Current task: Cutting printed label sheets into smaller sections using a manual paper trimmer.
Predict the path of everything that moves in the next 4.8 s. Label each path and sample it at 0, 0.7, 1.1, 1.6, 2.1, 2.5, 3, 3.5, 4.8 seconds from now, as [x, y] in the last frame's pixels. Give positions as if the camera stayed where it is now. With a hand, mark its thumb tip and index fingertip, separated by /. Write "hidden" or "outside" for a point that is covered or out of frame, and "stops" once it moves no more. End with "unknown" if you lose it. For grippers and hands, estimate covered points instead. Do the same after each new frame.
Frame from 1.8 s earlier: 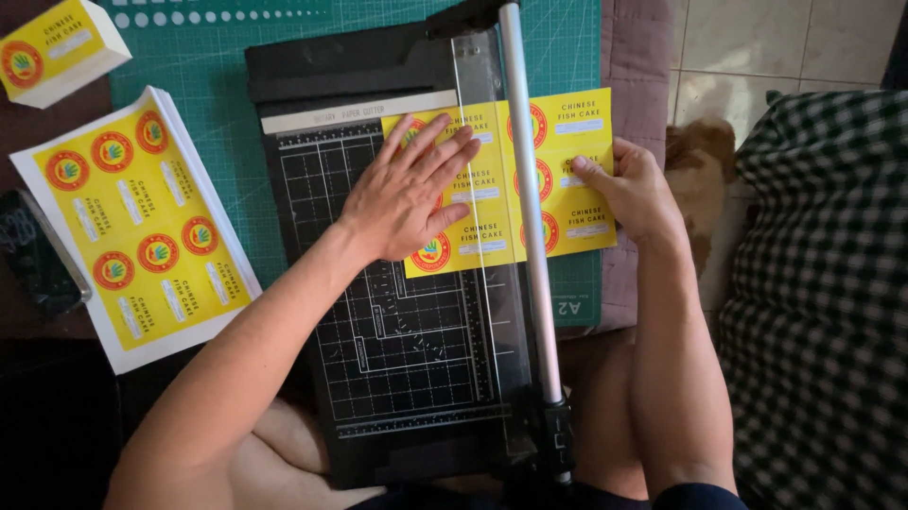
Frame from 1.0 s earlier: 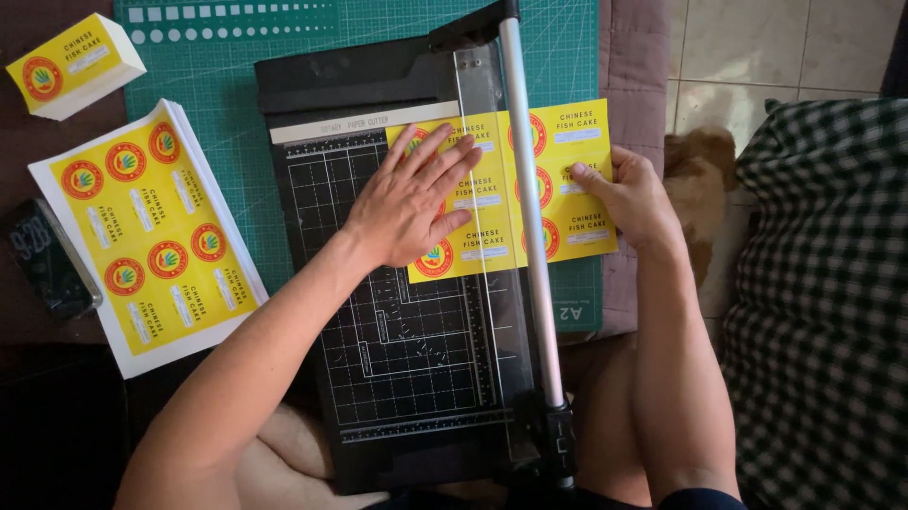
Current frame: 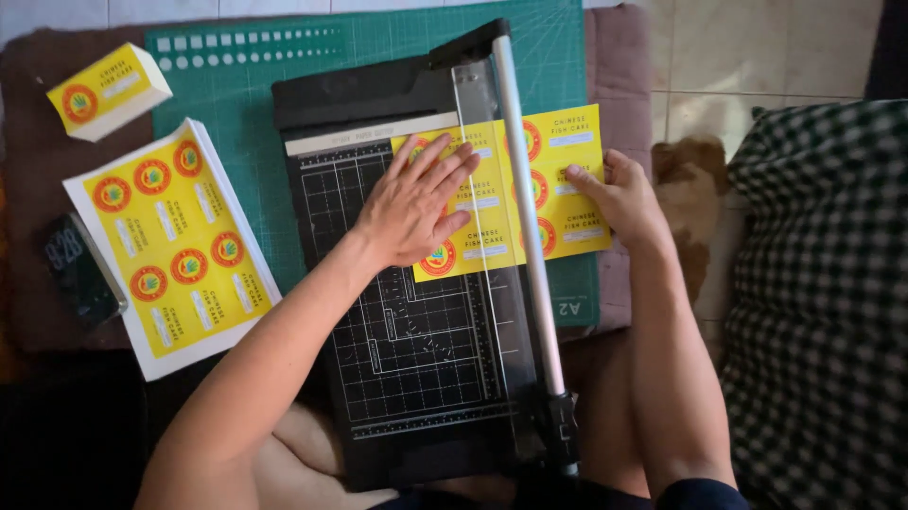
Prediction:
yellow label sheet: [502, 191] [505, 194] [501, 191] [497, 193] [455, 202] [456, 207] [438, 214] stops
yellow three-label strip: hidden hidden hidden hidden [550, 201] [571, 193] [695, 321] [497, 491] [394, 424]
black trimmer blade slider: [556, 425] [547, 414] [526, 305] [517, 169] [486, 66] stops
left hand: [473, 214]/[479, 161] [479, 166]/[439, 12] [477, 164]/[441, 34] [476, 171]/[441, 38] [472, 173]/[439, 27] [445, 245]/[416, 184] [502, 344]/[491, 282] [435, 461]/[426, 399] [380, 410]/[376, 400]
right hand: [559, 171]/[572, 167] [537, 405]/[569, 412] [515, 286]/[548, 302] [485, 155]/[520, 172] [496, 40]/[512, 68] [562, 203]/[611, 180] [672, 292]/[695, 280] [490, 443]/[518, 411] [406, 373]/[421, 330]

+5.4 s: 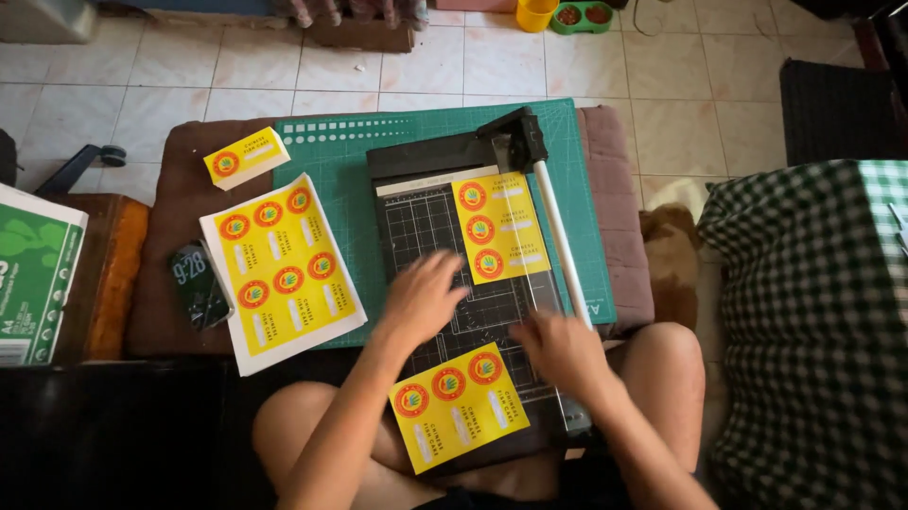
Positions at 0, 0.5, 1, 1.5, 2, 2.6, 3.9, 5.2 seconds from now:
yellow label sheet: [501, 227] [502, 229] [479, 240] [497, 244] [509, 241] [519, 207] [527, 208] [529, 206]
black trimmer blade slider: [526, 140] [526, 140] [535, 165] [582, 333] stops
left hand: [468, 294]/[467, 269] [510, 273]/[494, 200] [482, 286]/[476, 207] [488, 286]/[504, 210] [476, 258]/[504, 228] [498, 230]/[503, 202] [506, 234]/[491, 198] [506, 229]/[492, 197]
right hand: [512, 333]/[531, 339] [535, 170]/[550, 147] [528, 167]/[541, 147] [571, 250]/[586, 252] [540, 210]/[535, 205] [543, 197]/[539, 196] stops

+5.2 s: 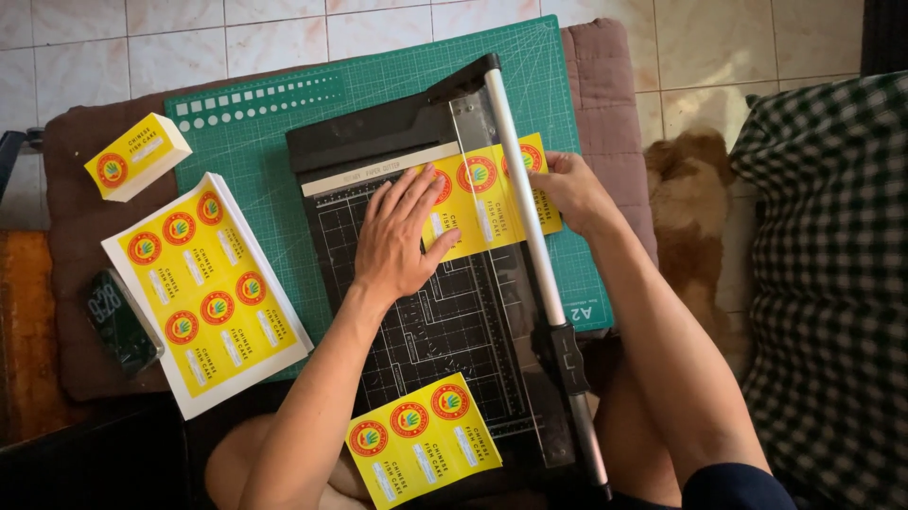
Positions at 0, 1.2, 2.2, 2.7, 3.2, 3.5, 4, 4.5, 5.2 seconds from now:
left hand: [459, 231]/[442, 181] [459, 231]/[441, 183] [461, 231]/[444, 184] [485, 195]/[438, 128] [480, 200]/[429, 80] [496, 197]/[430, 80] [481, 219]/[471, 169] [478, 216]/[467, 168] [476, 214]/[467, 168]

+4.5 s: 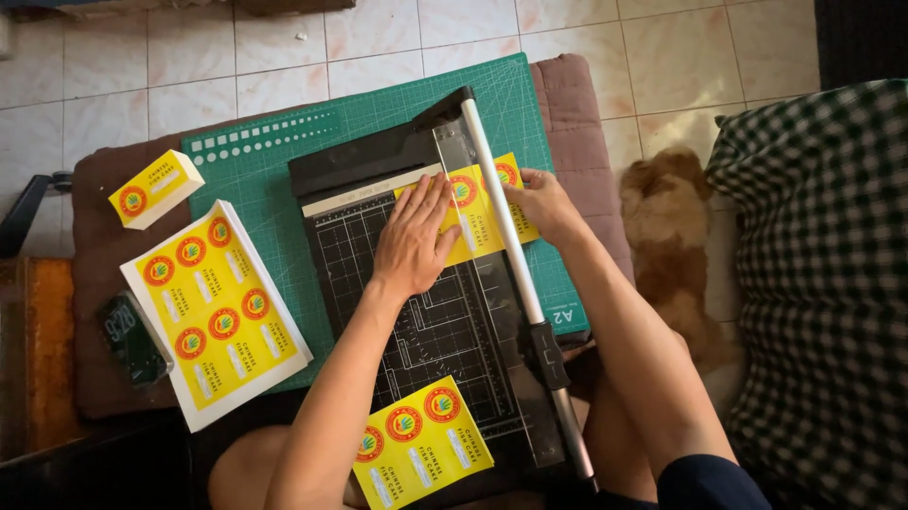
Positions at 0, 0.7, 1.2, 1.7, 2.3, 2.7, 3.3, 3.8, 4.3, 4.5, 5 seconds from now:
yellow label sheet: [467, 214] [465, 213] [467, 214] [467, 213] [467, 212] [466, 218] [469, 216] [469, 215] [460, 222] [448, 223] [442, 223]
black trimmer blade slider: [543, 356] [543, 356] [543, 356] [543, 356] [543, 356] [538, 361] [530, 323] [510, 243] [482, 168] [466, 118] [464, 129]
left hand: [462, 227]/[451, 186] [459, 226]/[450, 186] [460, 226]/[451, 186] [459, 224]/[450, 185] [462, 225]/[452, 185] [473, 229]/[450, 191] [471, 217]/[414, 110] [473, 225]/[414, 111] [473, 228]/[415, 115] [470, 225]/[412, 111] [452, 246]/[437, 193]
right hand: [496, 188]/[497, 184] [495, 187]/[496, 183] [495, 188]/[495, 185] [496, 187]/[496, 182] [499, 173]/[514, 159] [516, 307]/[536, 270] [519, 324]/[546, 329] [494, 252]/[524, 251] [474, 176]/[501, 174] [461, 129]/[488, 127] [508, 223]/[525, 168]

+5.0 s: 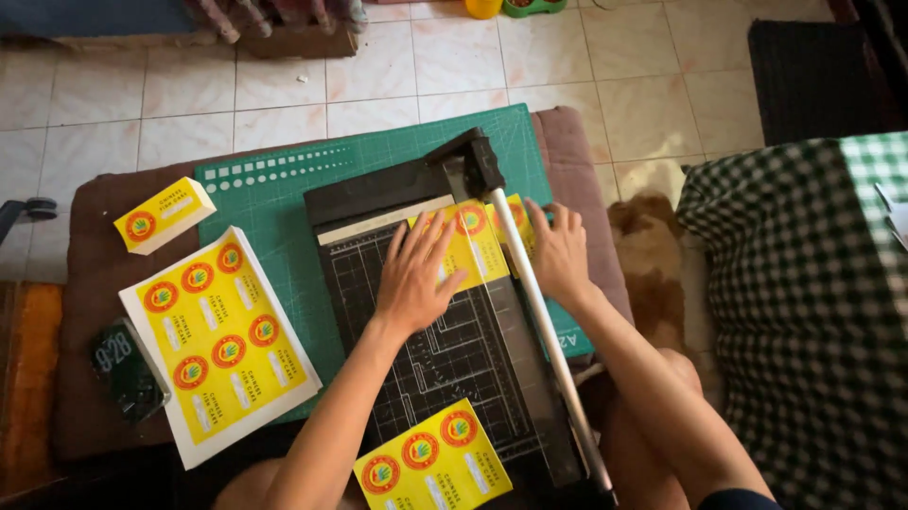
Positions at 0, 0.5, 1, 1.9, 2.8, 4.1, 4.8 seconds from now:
yellow label sheet: [458, 248] [455, 254] [446, 259] [491, 239] stops
single yellow label: [516, 227] [550, 218] stops
black trimmer blade slider: [478, 163] [478, 163] [507, 228] [555, 365] stops
left hand: [467, 270]/[454, 220] [455, 292]/[444, 249] [446, 299]/[435, 254] [480, 281]/[459, 228] [470, 268]/[463, 219] [477, 276]/[461, 220] [477, 275]/[461, 221]
right hand: [513, 251]/[528, 201] [482, 184]/[507, 154] [491, 240]/[526, 227] [495, 227]/[500, 225] [502, 224]/[505, 226] stops

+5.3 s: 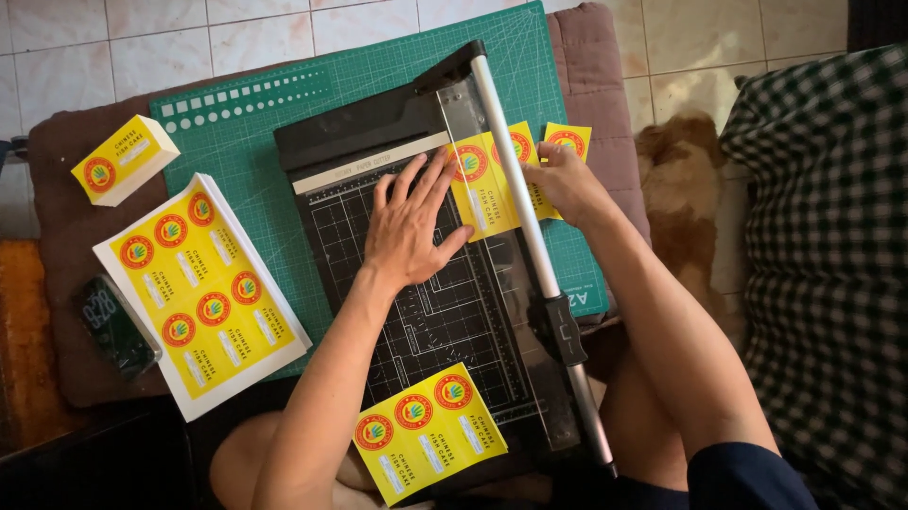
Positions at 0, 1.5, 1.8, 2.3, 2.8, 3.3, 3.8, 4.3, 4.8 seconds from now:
left hand: [474, 229]/[455, 163] [482, 186]/[467, 178] [481, 184]/[470, 173] [483, 186]/[470, 173] [482, 184]/[469, 173] [483, 185]/[471, 173] [483, 185]/[469, 170] [483, 184]/[454, 147] [462, 171]/[458, 146]

